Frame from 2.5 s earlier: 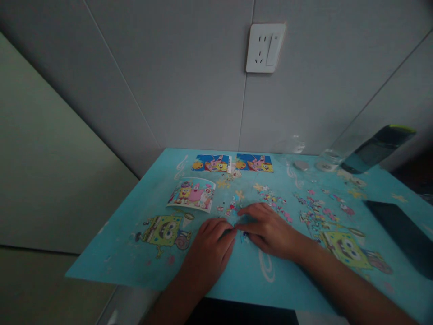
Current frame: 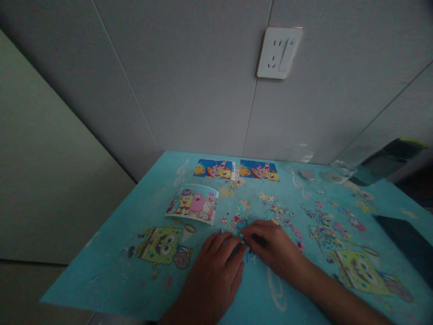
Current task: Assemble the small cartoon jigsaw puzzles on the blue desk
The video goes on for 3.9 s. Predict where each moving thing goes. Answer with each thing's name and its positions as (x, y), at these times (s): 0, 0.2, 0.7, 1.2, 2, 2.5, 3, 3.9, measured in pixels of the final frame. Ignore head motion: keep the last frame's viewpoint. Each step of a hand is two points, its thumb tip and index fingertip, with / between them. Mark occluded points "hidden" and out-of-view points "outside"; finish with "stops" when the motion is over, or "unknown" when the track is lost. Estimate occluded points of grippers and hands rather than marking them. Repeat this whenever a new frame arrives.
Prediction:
left hand: (240, 263)/(249, 248) (239, 263)/(249, 251) (237, 265)/(248, 251) (241, 261)/(247, 260) (205, 251)/(202, 240) unknown
right hand: (246, 239)/(238, 236) (246, 239)/(237, 237) (249, 238)/(240, 236) (247, 242)/(240, 240) (242, 238)/(240, 236) (340, 206)/(338, 205) (341, 212)/(340, 212) (285, 217)/(280, 217)

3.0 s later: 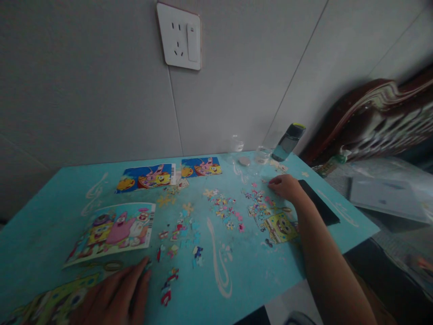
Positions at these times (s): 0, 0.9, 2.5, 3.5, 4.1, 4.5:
left hand: (147, 279)/(146, 263) (150, 276)/(155, 261) (152, 286)/(156, 264) (153, 277)/(161, 260) (173, 296)/(182, 276) (176, 295)/(182, 268)
right hand: (271, 185)/(271, 185) (225, 208)/(223, 208) (275, 186)/(276, 185) (181, 269)/(175, 275) (282, 223)/(278, 221) (269, 201)/(268, 198)

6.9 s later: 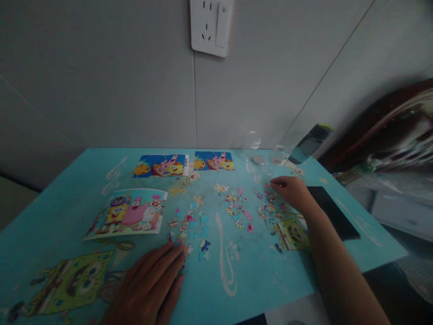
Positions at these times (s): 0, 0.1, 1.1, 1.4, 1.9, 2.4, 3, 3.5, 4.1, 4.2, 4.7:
green patterned puzzle piece: hidden (266, 194) (240, 195) (214, 230) (196, 272) stops
right hand: (271, 185)/(269, 184) (266, 190)/(266, 192) (244, 198)/(240, 197) (219, 232)/(215, 231) (207, 255)/(201, 257) (267, 194)/(266, 194) (262, 198)/(262, 198) (261, 195)/(263, 196) (251, 205)/(249, 207) (252, 206)/(250, 207) (267, 200)/(267, 200)

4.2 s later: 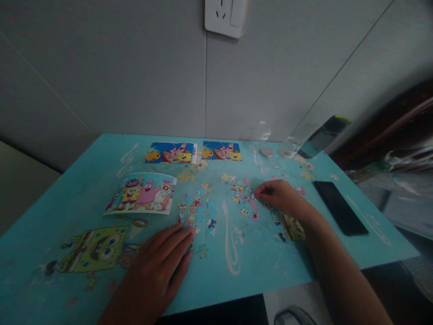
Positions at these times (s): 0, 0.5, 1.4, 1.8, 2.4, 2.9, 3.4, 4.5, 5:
whitish puzzle piece: hidden hidden (263, 198) (262, 195) (263, 202) (262, 204) (261, 205) (196, 178) hidden
right hand: (258, 196)/(255, 198) (274, 192)/(273, 192) (264, 201)/(264, 195) (264, 201)/(264, 195) (266, 204)/(263, 201) (266, 207)/(261, 204) (264, 205)/(262, 205) (197, 179)/(198, 184) (217, 186)/(214, 185)

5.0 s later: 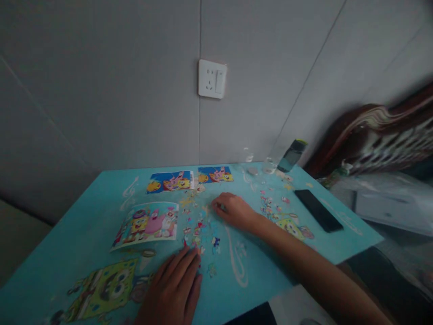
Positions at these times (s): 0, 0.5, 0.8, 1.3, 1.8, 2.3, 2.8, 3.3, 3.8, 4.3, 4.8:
pink puzzle piece: hidden hidden hidden hidden hidden hidden (263, 196) (243, 197) stops
right hand: (217, 206)/(214, 206) (279, 188)/(277, 187) (271, 189)/(271, 189) (254, 194)/(254, 196) (207, 200)/(205, 201) (265, 186)/(263, 185) (264, 193)/(264, 194) (249, 196)/(247, 193) (269, 191)/(269, 188) (264, 200)/(264, 198) (264, 199)/(263, 199)

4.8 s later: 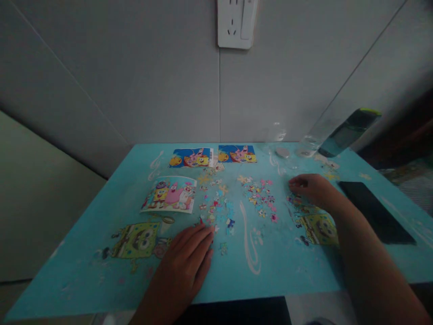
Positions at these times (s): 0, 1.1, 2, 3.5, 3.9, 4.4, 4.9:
dark multicolored puzzle piece: hidden hidden hidden (293, 198) (238, 247) (235, 249) (235, 249)
left hand: (207, 252)/(217, 235) (214, 255)/(220, 237) (211, 260)/(221, 241) stops
right hand: (292, 187)/(291, 186) (226, 232)/(227, 229) (273, 194)/(266, 185) (294, 201)/(293, 201) (245, 249)/(237, 247) (293, 203)/(292, 202) (293, 192)/(293, 190)

